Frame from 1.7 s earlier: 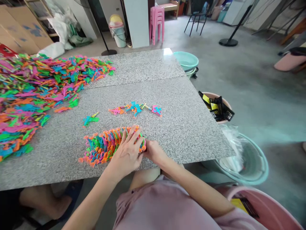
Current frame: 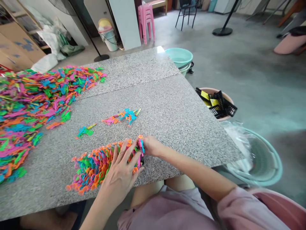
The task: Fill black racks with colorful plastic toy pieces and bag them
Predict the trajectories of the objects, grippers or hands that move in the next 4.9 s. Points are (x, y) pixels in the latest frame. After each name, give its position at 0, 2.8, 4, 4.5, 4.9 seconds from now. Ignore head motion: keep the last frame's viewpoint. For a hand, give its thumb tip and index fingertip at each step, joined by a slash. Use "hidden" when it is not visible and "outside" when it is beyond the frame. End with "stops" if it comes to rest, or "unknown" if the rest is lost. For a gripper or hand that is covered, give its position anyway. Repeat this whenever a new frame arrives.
black rack packed with colorful toys: (108, 165) (159, 165) (148, 148) (153, 173) (159, 181)
clear plastic bag: hidden (258, 195) (146, 104) (151, 135) (155, 139)
left hand: (139, 165)/(142, 152) (240, 177)/(223, 177) unknown
right hand: (140, 149)/(137, 147) outside/(302, 207) (155, 134)/(156, 129) (168, 144)/(169, 144) unknown

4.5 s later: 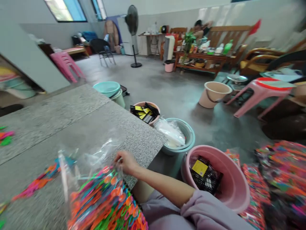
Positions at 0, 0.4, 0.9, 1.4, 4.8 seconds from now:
black rack packed with colorful toys: (108, 206) (113, 209) (121, 214) (122, 215) outside
clear plastic bag: (91, 169) (96, 170) (101, 172) (107, 187) outside

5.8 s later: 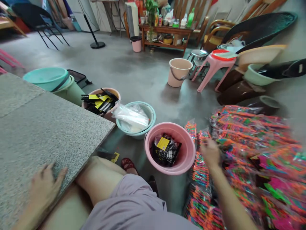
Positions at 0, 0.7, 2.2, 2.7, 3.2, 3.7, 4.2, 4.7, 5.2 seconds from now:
black slotted plastic rack: hidden (172, 140) outside outside outside outside outside (11, 201) (0, 204)
blue and orange plastic toy: hidden hidden hidden hidden hidden hidden (29, 161) (5, 192) outside
right hand: (199, 138)/(199, 141) (163, 147)/(176, 141) outside (2, 184)/outside outside outside/(4, 162) (44, 159)/(39, 157) outside/(10, 213) outside/(7, 229)

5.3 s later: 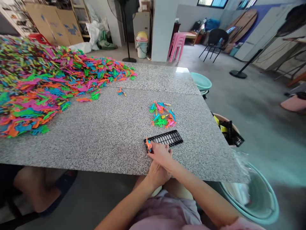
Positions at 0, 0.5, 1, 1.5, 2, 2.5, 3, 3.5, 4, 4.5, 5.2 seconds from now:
black slotted plastic rack: (164, 141) (164, 143) (164, 143) (165, 147) (167, 146) (165, 144) (168, 145) (167, 144) (163, 143) (168, 142) (167, 142)
orange and blue plastic toy: hidden hidden hidden (181, 123) (149, 136) (146, 137) (148, 135) (147, 134) (145, 133) stops
pink and orange plastic toy: hidden hidden hidden (172, 124) (172, 124) (172, 124) (169, 137) (154, 148) (151, 145) stops
green plastic toy: (161, 122) (161, 122) (161, 122) (161, 122) (161, 122) (161, 122) (161, 122) (161, 122) (161, 122) (158, 135) (153, 139)
left hand: (171, 167)/(173, 154) (151, 151)/(151, 149) (150, 151)/(150, 150) (150, 152)/(150, 151) (148, 153)/(149, 152) (150, 155)/(147, 151) (150, 149)/(155, 140) (150, 146)/(154, 135) (151, 151)/(152, 144) (150, 151)/(152, 146) (151, 153)/(152, 147)
right hand: (151, 153)/(149, 146) (167, 149)/(165, 139) (178, 115)/(174, 114) (175, 129)/(175, 131) (146, 140)/(144, 137) (174, 122)/(170, 122) (164, 146)/(164, 144) (150, 152)/(149, 151) (162, 131)/(158, 126) (153, 137)/(151, 135) (150, 141)/(148, 140)

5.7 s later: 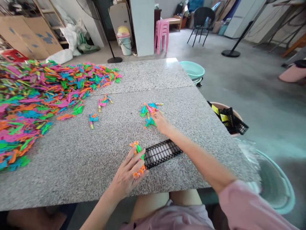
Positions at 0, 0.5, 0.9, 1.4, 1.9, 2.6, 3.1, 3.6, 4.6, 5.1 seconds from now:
blue and green plastic toy: (151, 121) (151, 121) (168, 135) (148, 159) (152, 167) (207, 210) (205, 202) (200, 193) (195, 175) (157, 161)
left hand: (144, 171)/(145, 166) (145, 168)/(147, 164) (145, 168)/(147, 162) (144, 169)/(147, 162) (145, 170)/(152, 161) (188, 199)/(182, 186) (187, 203)/(192, 197) (185, 195)/(189, 192) (173, 191)/(166, 174) (148, 171)/(152, 164)
right hand: (154, 127)/(148, 125) (159, 123)/(156, 125) (166, 141)/(165, 138) (149, 163)/(149, 162) (152, 167)/(151, 167) (190, 211)/(185, 191) (190, 198)/(192, 202) unknown

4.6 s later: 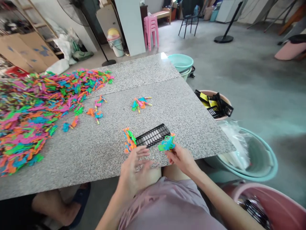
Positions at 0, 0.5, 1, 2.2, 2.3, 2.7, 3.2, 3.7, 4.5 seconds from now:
blue and green plastic toy: (167, 144) (144, 142) (134, 143) hidden hidden hidden hidden hidden hidden
pink plastic toy with orange tips: (142, 103) (142, 103) (142, 103) (134, 136) stops
green toy with blue trim: (135, 105) (135, 105) (135, 105) (135, 105) (135, 105) (135, 105) (145, 114) (143, 142) (134, 143)
left hand: (152, 159)/(147, 148) (135, 149)/(138, 143) (136, 149)/(138, 144) (137, 151)/(140, 147) (137, 151)/(140, 147) (136, 152)/(139, 148) (136, 152)/(139, 147) (136, 152)/(139, 147) (136, 151)/(139, 142)
right hand: (164, 152)/(165, 152) (141, 149)/(143, 149) (146, 121)/(145, 117) (134, 140)/(133, 141) (133, 141)/(132, 142) (136, 122)/(135, 118) (150, 123)/(149, 120) (141, 153)/(142, 151) (152, 103)/(148, 99)

